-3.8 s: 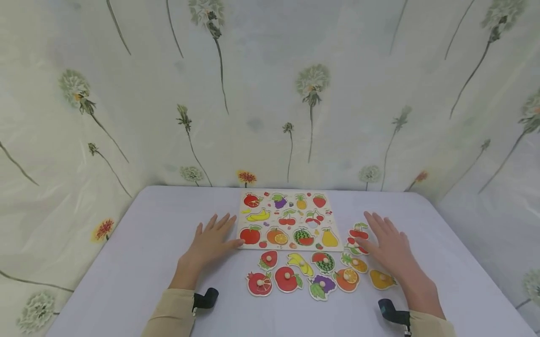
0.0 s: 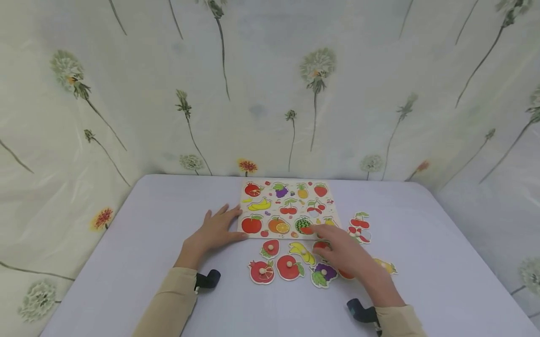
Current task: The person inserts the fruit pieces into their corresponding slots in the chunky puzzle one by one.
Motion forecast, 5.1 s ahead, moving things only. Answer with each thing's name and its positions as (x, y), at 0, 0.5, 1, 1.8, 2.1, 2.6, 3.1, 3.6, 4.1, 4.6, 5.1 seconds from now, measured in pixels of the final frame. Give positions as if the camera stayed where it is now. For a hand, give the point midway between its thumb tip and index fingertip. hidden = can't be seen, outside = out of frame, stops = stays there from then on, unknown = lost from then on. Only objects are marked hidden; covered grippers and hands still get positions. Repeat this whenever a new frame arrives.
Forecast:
yellow banana puzzle piece: (302, 252) (302, 252) (298, 249) (297, 248) (297, 246) (299, 246) (297, 242) (292, 247) (285, 243) (278, 236) (276, 233)
right hand: (317, 238) (310, 246) (307, 254) (307, 252) (307, 251) (308, 251) (307, 246) (301, 243) (293, 239) (287, 235) (284, 232)

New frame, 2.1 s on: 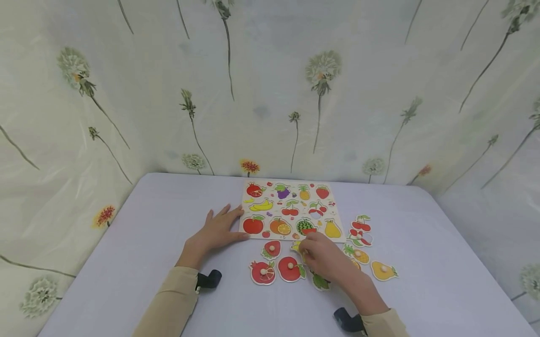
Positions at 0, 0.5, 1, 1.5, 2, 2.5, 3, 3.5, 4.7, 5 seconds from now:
yellow banana puzzle piece: (299, 248) (300, 248) (299, 243) (293, 248) (287, 244) (279, 237) (277, 234) (272, 225) (261, 210) (259, 209)
right hand: (308, 253) (309, 252) (308, 248) (302, 245) (295, 240) (289, 236) (286, 233) (281, 226) (272, 208) (270, 208)

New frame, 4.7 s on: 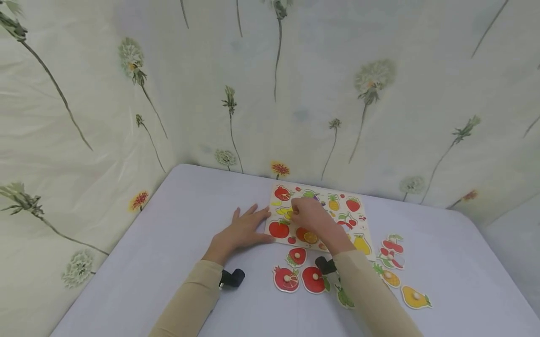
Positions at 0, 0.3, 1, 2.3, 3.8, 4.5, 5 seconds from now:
right hand: (300, 215) (297, 214) (293, 209) (293, 209) (297, 215) (304, 224) (308, 232)

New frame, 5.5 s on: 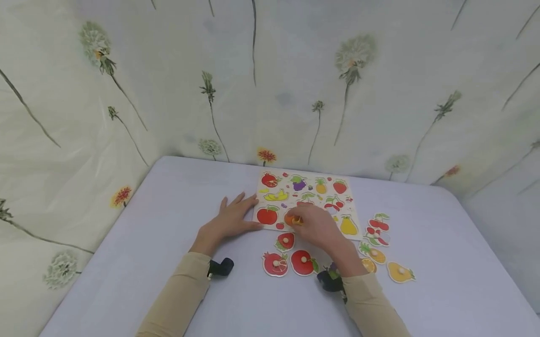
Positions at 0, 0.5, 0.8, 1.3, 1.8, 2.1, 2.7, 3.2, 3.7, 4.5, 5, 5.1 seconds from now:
red strawberry puzzle piece: (285, 242) (285, 242) (285, 242) (284, 242) (283, 242) (282, 240) (285, 234) (291, 225) (298, 219) (321, 205) (328, 192) (332, 190)
right hand: (297, 221) (290, 230) (288, 234) (289, 241) (290, 242) (291, 241) (292, 236) (297, 228) (305, 223) (328, 206) (335, 195) (338, 193)

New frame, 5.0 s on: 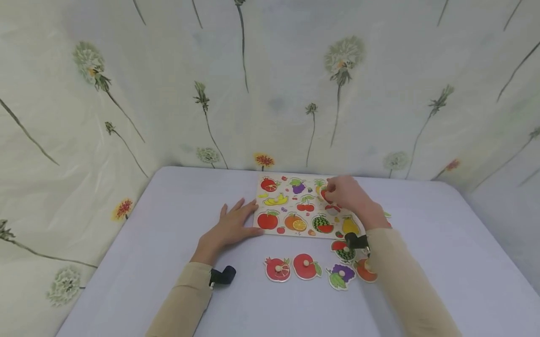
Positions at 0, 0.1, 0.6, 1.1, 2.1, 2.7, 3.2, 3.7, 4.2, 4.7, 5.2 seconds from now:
red strawberry puzzle piece: (327, 194) (331, 191) (338, 189) (340, 190) (339, 187) (340, 186) (339, 186) (339, 187) (338, 186) hidden hidden
right hand: (335, 196) (337, 193) (345, 190) (348, 190) (345, 186) (345, 186) (345, 186) (346, 187) (345, 184) (341, 186) (331, 191)

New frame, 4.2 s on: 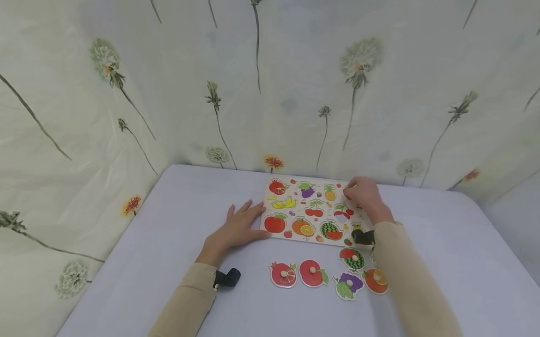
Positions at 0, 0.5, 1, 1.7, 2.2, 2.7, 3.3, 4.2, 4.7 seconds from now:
right hand: (356, 190) (352, 192) (341, 197) (319, 206) (307, 217) (300, 229) (286, 245) (291, 275) (292, 276)

